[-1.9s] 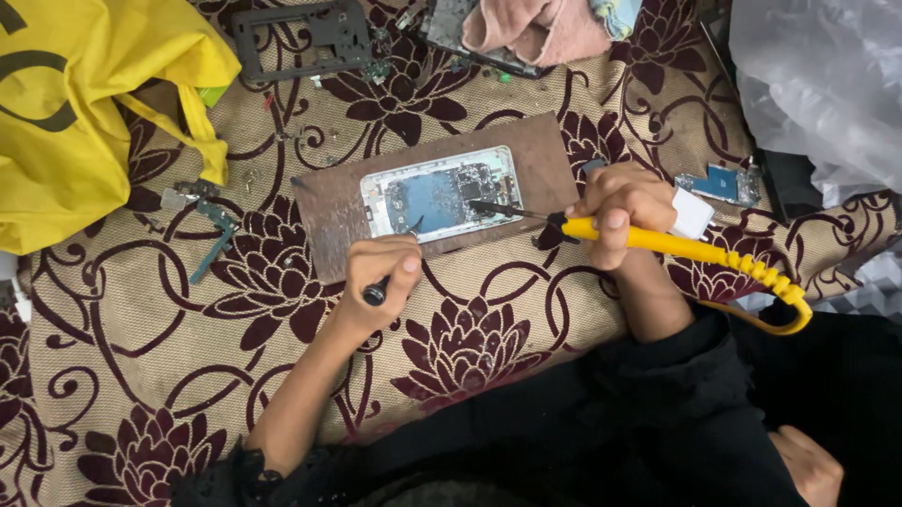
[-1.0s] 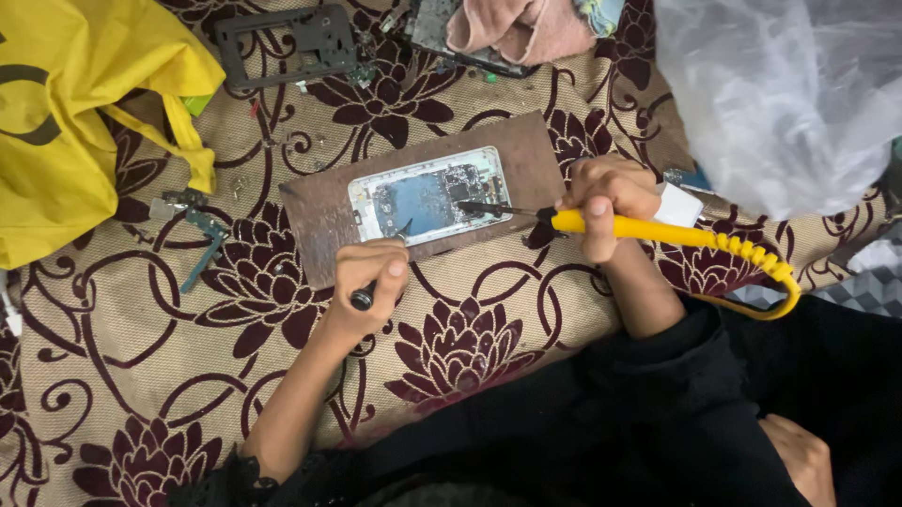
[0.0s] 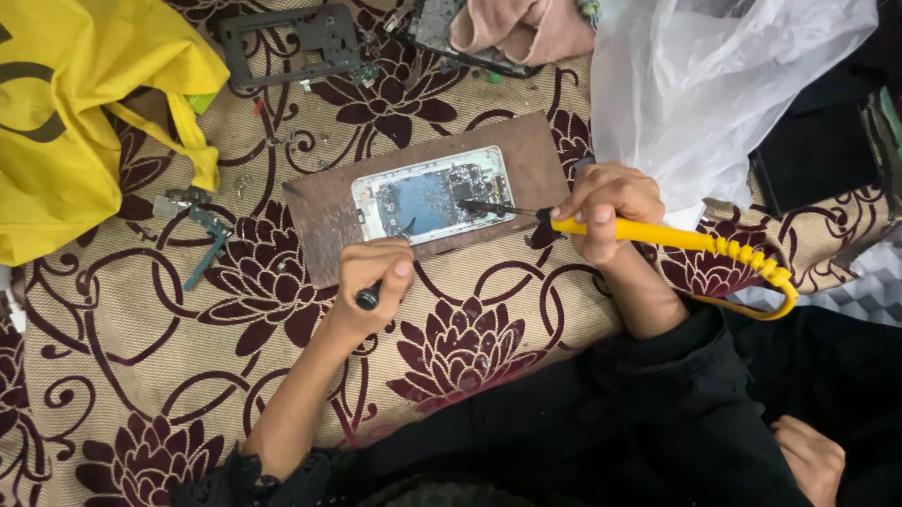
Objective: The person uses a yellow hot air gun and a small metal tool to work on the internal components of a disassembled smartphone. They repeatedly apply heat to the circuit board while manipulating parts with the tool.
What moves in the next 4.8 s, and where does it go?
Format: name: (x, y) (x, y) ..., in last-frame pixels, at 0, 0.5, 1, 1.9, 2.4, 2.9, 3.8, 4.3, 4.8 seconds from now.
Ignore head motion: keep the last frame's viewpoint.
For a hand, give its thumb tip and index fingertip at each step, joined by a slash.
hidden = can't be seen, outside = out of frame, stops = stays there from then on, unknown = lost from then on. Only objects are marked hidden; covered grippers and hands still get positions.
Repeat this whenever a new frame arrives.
left hand: (403, 261)/(391, 294) (407, 260)/(393, 291) (409, 259)/(394, 293) (412, 262)/(398, 289) (415, 260)/(402, 287) (415, 261)/(400, 287) (413, 267)/(399, 292) (403, 276)/(399, 296) (379, 272)/(391, 291)
right hand: (604, 205)/(586, 214) (591, 205)/(585, 221) (588, 198)/(588, 218) (583, 194)/(596, 222) (596, 198)/(604, 214) (580, 202)/(598, 227) (596, 195)/(607, 217) (582, 197)/(594, 223) (577, 207)/(596, 229)

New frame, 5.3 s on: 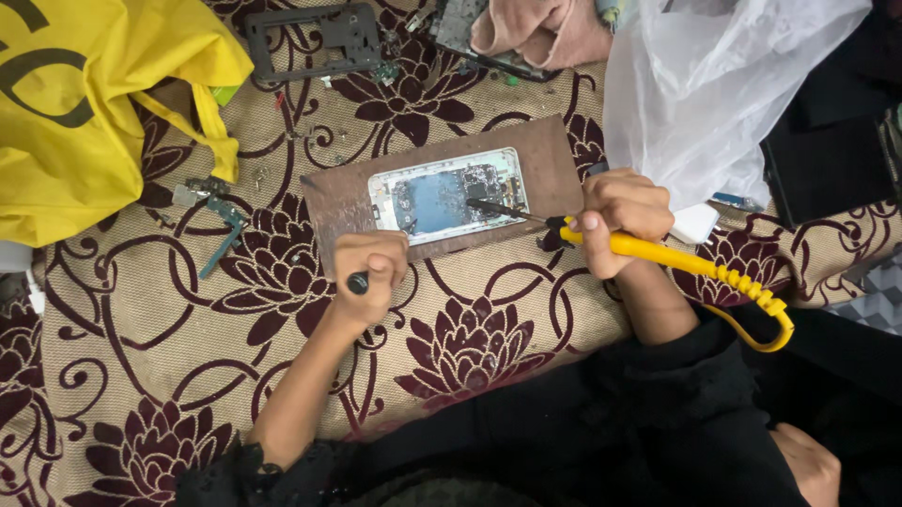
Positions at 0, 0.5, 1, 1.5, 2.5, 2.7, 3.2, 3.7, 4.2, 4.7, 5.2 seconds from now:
yellow soldering iron: (626, 245) (626, 244) (628, 246) (638, 244) (622, 250) (619, 253) (618, 255) (619, 262) (635, 252) stops
left hand: (373, 261)/(391, 284) (371, 266)/(387, 286) (383, 268)/(395, 288) (390, 269)/(397, 288) (389, 266)/(397, 288) (390, 265)/(399, 289) stops
right hand: (587, 206)/(608, 229) (586, 207)/(607, 231) (589, 208)/(608, 231) (612, 202)/(618, 223) (579, 218)/(602, 235) (576, 221)/(603, 240) (574, 223)/(602, 239) (580, 230)/(596, 246) (607, 218)/(613, 231) (598, 223)/(609, 240) (594, 215)/(601, 234)

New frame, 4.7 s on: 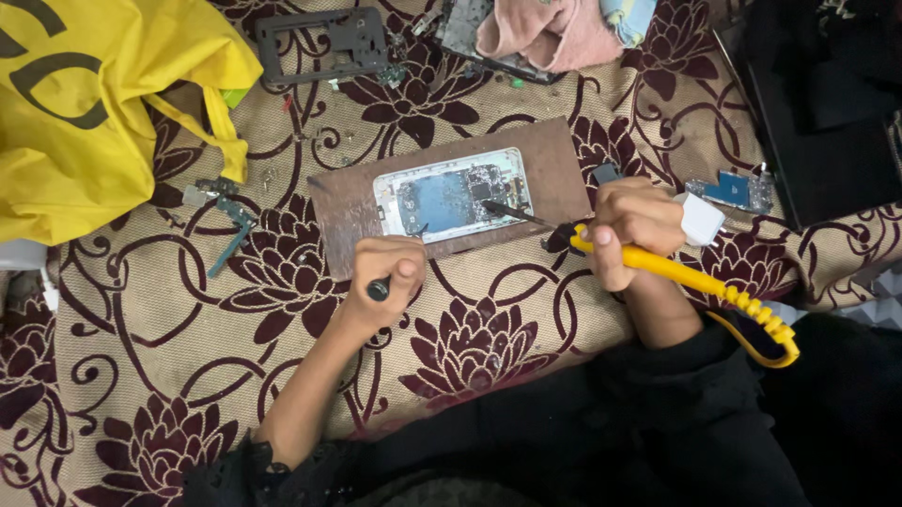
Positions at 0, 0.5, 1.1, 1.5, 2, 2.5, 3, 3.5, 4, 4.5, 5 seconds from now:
yellow soldering iron: (636, 258) (637, 252) (633, 254) (657, 240) (636, 259) (642, 252) (648, 245) (641, 248) (640, 250) (657, 247) (650, 250)
left hand: (402, 262)/(407, 290) (400, 263)/(404, 289) (409, 244)/(401, 286) (405, 237)/(402, 284) (403, 240)/(394, 282) (400, 242)/(389, 288) (408, 243)/(398, 285) (410, 243)/(400, 288) (412, 246)/(402, 288) stops
right hand: (601, 223)/(613, 240) (597, 215)/(605, 234) (596, 218)/(609, 238) (640, 202)/(641, 222) (600, 224)/(613, 243) (610, 215)/(618, 236) (621, 205)/(627, 226) (613, 208)/(622, 229) (605, 213)/(619, 232) (630, 205)/(638, 229) (615, 209)/(629, 233)

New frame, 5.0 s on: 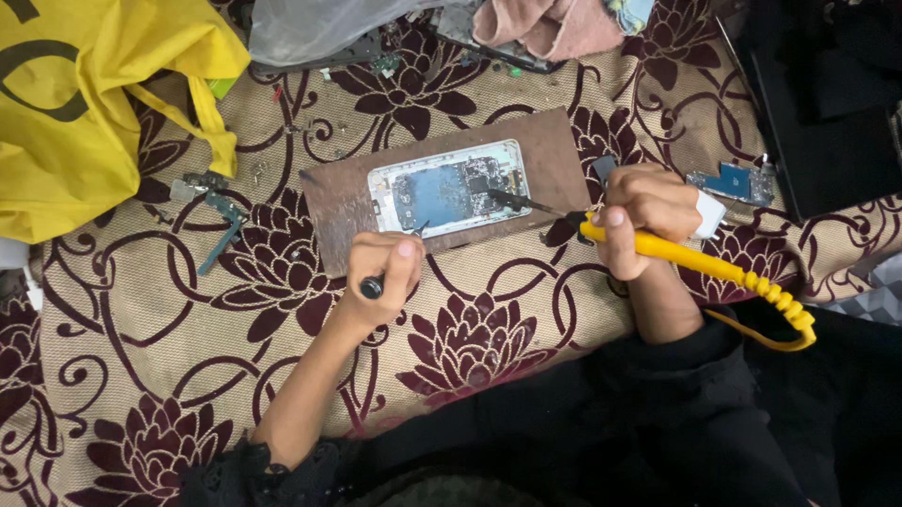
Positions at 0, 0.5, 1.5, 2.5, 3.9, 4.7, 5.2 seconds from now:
yellow soldering iron: (648, 244) (661, 246) (644, 247) (642, 237) (640, 248) (638, 247) (626, 255)
right hand: (613, 202)/(627, 226) (641, 204)/(642, 224) (606, 205)/(616, 223) (619, 191)/(628, 217) (603, 207)/(613, 225) (600, 201)/(610, 222) (585, 219)/(611, 235)

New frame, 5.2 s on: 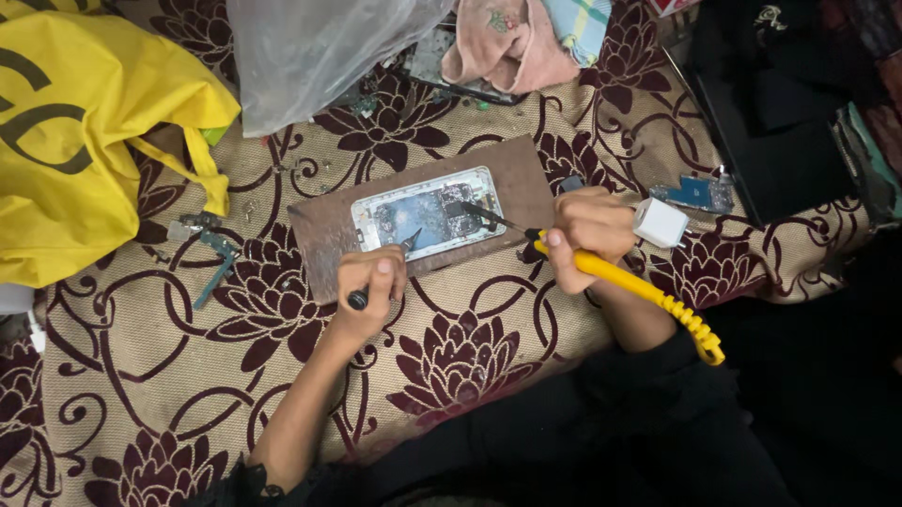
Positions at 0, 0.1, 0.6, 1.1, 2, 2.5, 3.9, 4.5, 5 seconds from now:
right hand: (551, 233)/(577, 246) (552, 231)/(582, 246) (572, 210)/(585, 234) (558, 218)/(576, 240) (554, 235)/(576, 250) (554, 231)/(576, 249) (553, 227)/(572, 245) stops

